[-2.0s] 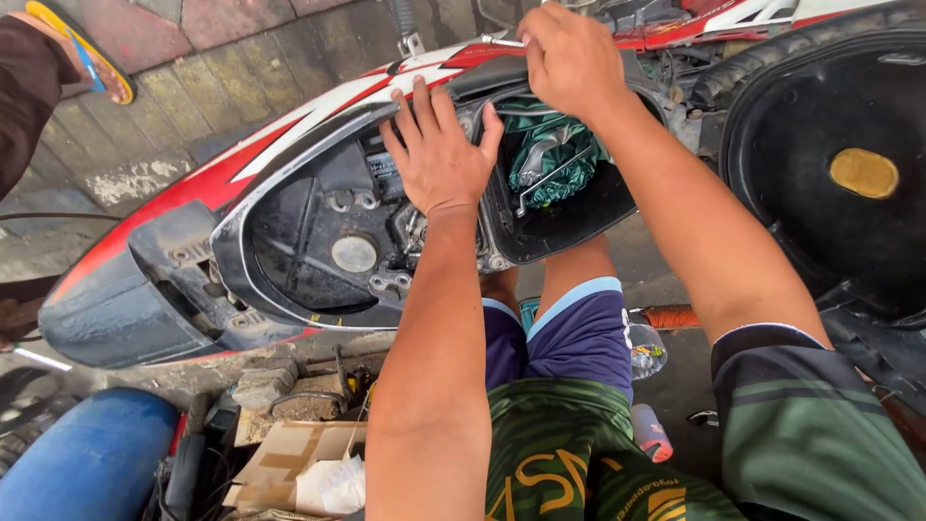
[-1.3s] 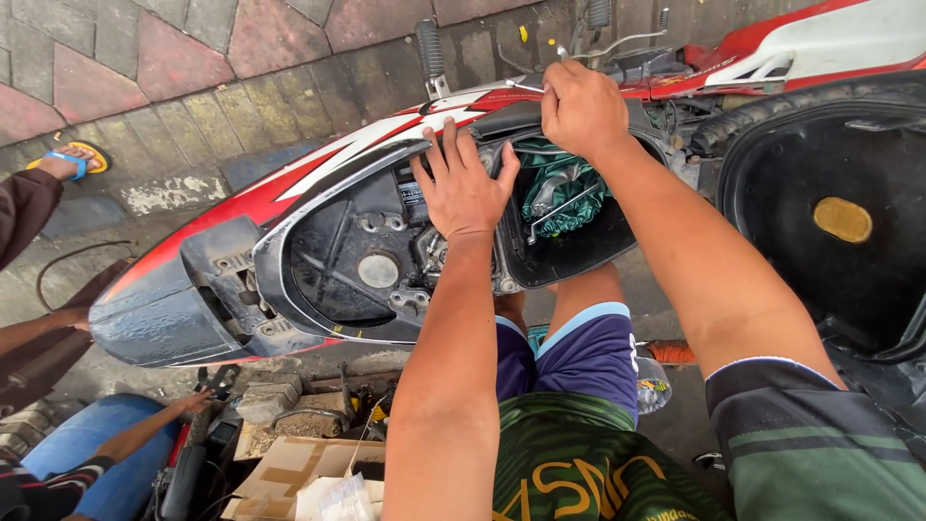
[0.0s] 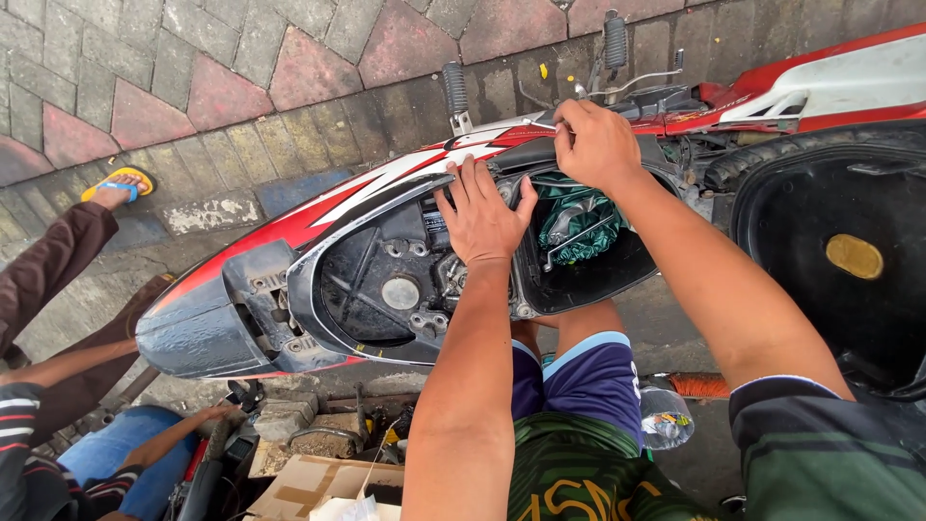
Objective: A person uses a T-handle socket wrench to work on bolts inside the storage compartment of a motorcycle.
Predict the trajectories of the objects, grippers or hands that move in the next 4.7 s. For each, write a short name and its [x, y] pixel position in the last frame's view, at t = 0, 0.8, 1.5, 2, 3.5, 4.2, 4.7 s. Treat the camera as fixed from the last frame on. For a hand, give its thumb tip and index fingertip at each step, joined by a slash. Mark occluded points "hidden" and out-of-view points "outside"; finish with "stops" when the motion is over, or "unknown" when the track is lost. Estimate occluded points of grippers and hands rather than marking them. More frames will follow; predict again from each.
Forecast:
silver ring wrench: [547, 126] [518, 144] [492, 161] hidden hidden hidden hidden
left hand: [526, 178]/[479, 161] [509, 190]/[481, 164] [520, 178]/[481, 173] [515, 195]/[482, 177] [513, 186]/[476, 166] [516, 184]/[473, 166] [506, 193]/[475, 167]
right hand: [562, 128]/[559, 124] [467, 145]/[464, 157] [522, 162]/[515, 167] [503, 146]/[511, 146] [513, 187]/[509, 174] [515, 167]/[510, 170] [509, 160]/[508, 160]

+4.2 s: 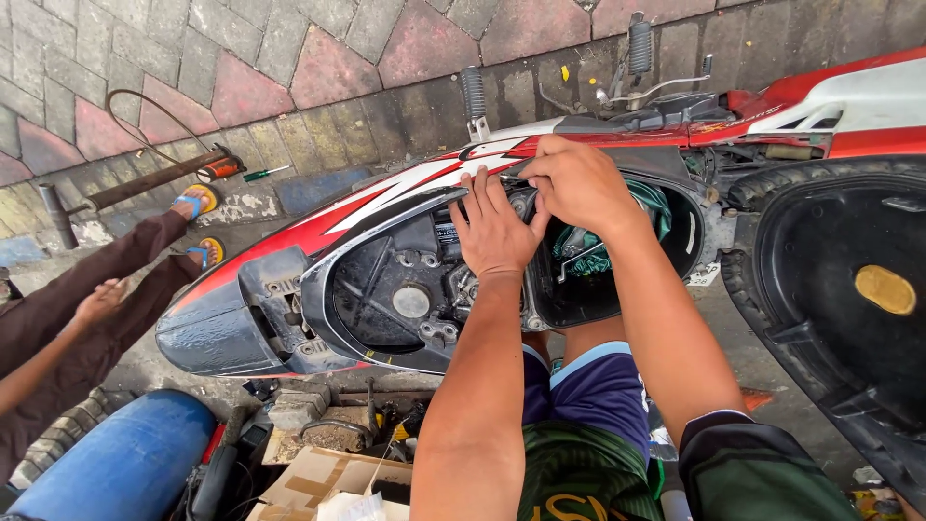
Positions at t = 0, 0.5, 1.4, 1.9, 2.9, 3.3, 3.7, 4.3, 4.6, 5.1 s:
right hand: [536, 179]/[531, 181] [530, 171]/[529, 171] [509, 157]/[510, 159] [539, 182]/[528, 179] [533, 185]/[529, 183] [530, 157]/[532, 163] [532, 188]/[526, 186] [532, 174]/[527, 173] [531, 182]/[530, 186] [535, 164]/[530, 165]

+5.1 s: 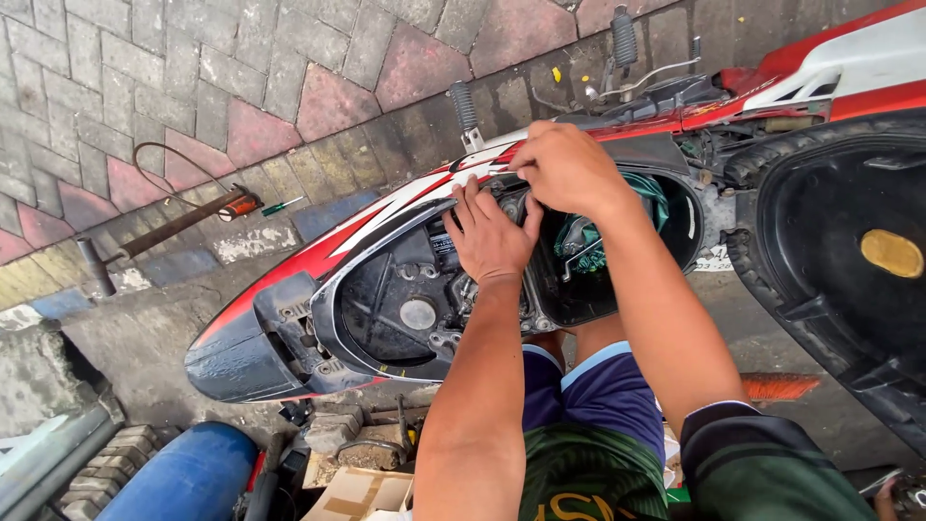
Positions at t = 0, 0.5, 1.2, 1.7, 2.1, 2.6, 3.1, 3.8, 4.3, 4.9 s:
silver ring wrench: [502, 174] [505, 176] [509, 179] [510, 178] [511, 178] [524, 166] [539, 153] [465, 133] [547, 161] [486, 181]
left hand: [528, 200]/[487, 189] [509, 203]/[487, 190] [528, 192]/[485, 186] [506, 208]/[482, 187] [525, 192]/[481, 185] [505, 207]/[477, 192] [524, 192]/[480, 184] [525, 201]/[479, 188] [524, 193]/[479, 186] [508, 202]/[476, 186]
right hand: [524, 168]/[520, 169] [514, 197]/[512, 193] [530, 174]/[522, 170] [490, 172]/[484, 171] [538, 174]/[530, 161] [450, 203]/[442, 190] [548, 141]/[537, 144] [453, 121]/[454, 125] [571, 146]/[565, 152] [474, 180]/[471, 178]

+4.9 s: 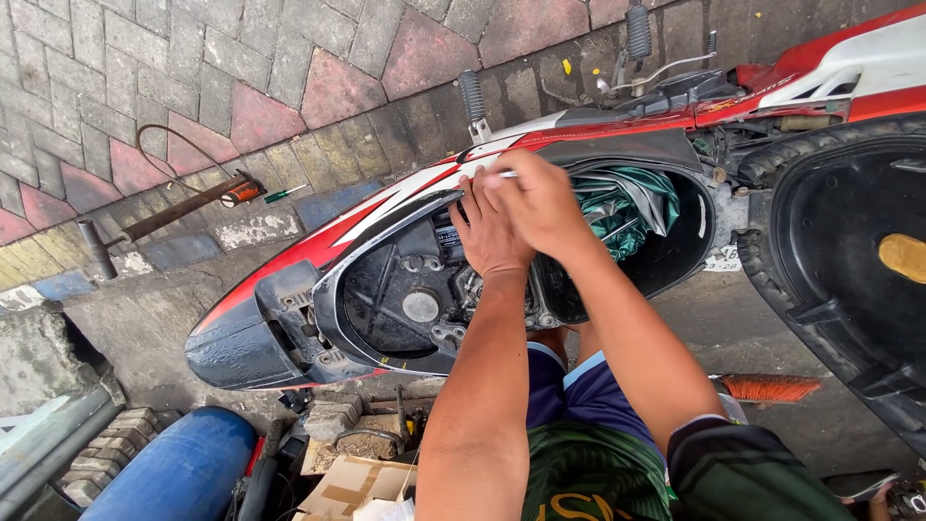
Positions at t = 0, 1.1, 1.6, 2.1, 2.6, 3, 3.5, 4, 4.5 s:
silver ring wrench: [502, 175] [526, 182] [514, 169] [661, 278] [712, 388] [733, 413] [745, 451] outside [792, 494]
left hand: [521, 197]/[489, 180] [524, 194]/[493, 184] [518, 187]/[498, 187] [549, 191]/[505, 182] [517, 202]/[479, 186] [551, 228]/[507, 178] [623, 363]/[632, 340] [693, 476]/[698, 450] outside/[726, 514]
right hand: [490, 174]/[487, 172] [533, 176]/[525, 191] [512, 167]/[515, 169] [712, 268]/[698, 273] [739, 369]/[717, 378] [756, 408]/[733, 411] [776, 437]/[756, 435] outside [864, 495]/[846, 484]

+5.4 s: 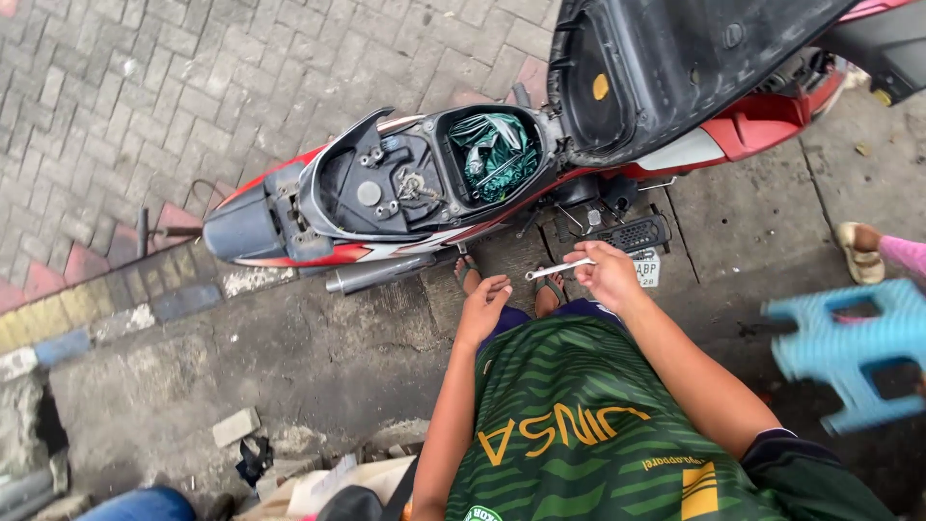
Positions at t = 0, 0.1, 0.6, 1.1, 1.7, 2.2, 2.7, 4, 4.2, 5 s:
silver ring wrench: [558, 269] [538, 273] [452, 255] [441, 234] [442, 168] hidden hidden hidden hidden hidden
L-shaped socket wrench: [499, 171] [499, 171] [499, 171] [499, 171] [499, 171] [499, 171] hidden [477, 225] [472, 226] [451, 220]
gray U-shaped motorcycle grab rail: [308, 205] [308, 205] [308, 205] [308, 205] [308, 205] [308, 205] [308, 205] [295, 191] [279, 196] [208, 219]
left hand: [509, 288]/[505, 277] [516, 278]/[514, 266] [438, 253]/[445, 258] [388, 222]/[393, 216] [313, 293]/[316, 291] [336, 252]/[338, 251] [342, 264]/[346, 266] [286, 188]/[313, 191] [265, 198]/[299, 198] [189, 224]/[230, 220]
right hand: [589, 247]/[579, 247] [571, 246]/[560, 248] [464, 255]/[463, 255] [440, 260]/[444, 255] [441, 177]/[446, 172] [491, 183]/[492, 184] [475, 181]/[486, 184] [476, 259]/[472, 248] [472, 261]/[468, 251] [454, 251]/[448, 243]

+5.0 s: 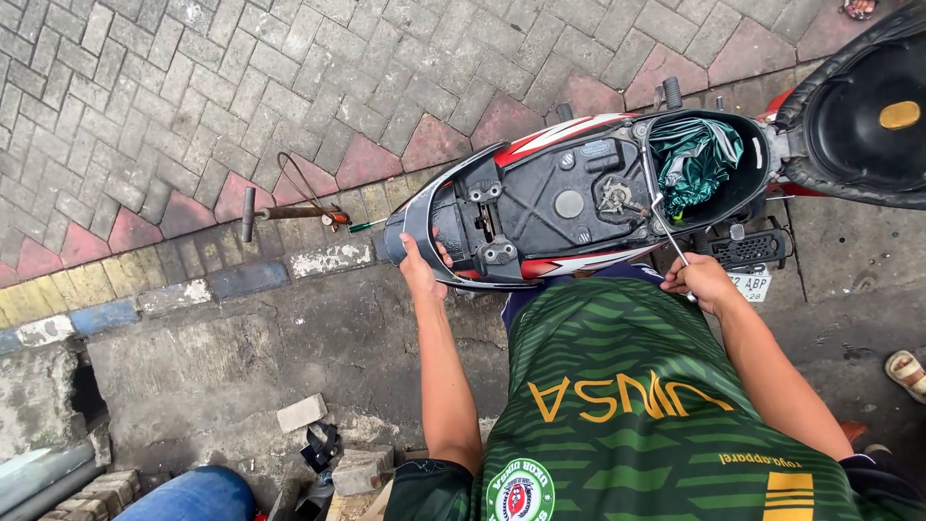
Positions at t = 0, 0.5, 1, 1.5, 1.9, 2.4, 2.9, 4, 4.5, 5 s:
L-shaped socket wrench: [673, 245] [673, 241] [675, 235] [665, 218] [704, 181] [635, 192] [621, 201] [585, 215] [524, 239] [506, 242]
gray U-shaped motorcycle grab rail: [415, 229] [411, 226] [409, 226] [401, 229] [397, 227] [397, 230] [396, 234] [404, 229] [413, 227] [417, 227]
left hand: [402, 235]/[437, 230] [403, 227]/[430, 227] [412, 235]/[428, 241] [419, 254]/[415, 253] [432, 261]/[414, 266] [455, 270]/[435, 278] [495, 279]/[470, 292] [418, 262]/[398, 264] [420, 259]/[421, 259] [422, 262]/[423, 262]
right hand: [678, 280]/[671, 270] [680, 275]/[672, 266] [680, 269]/[669, 260] [672, 231]/[662, 229] [693, 144]/[691, 160] [627, 200]/[630, 198] [622, 211]/[620, 197] [570, 228]/[566, 219] [516, 244]/[514, 237] [505, 248]/[508, 238]

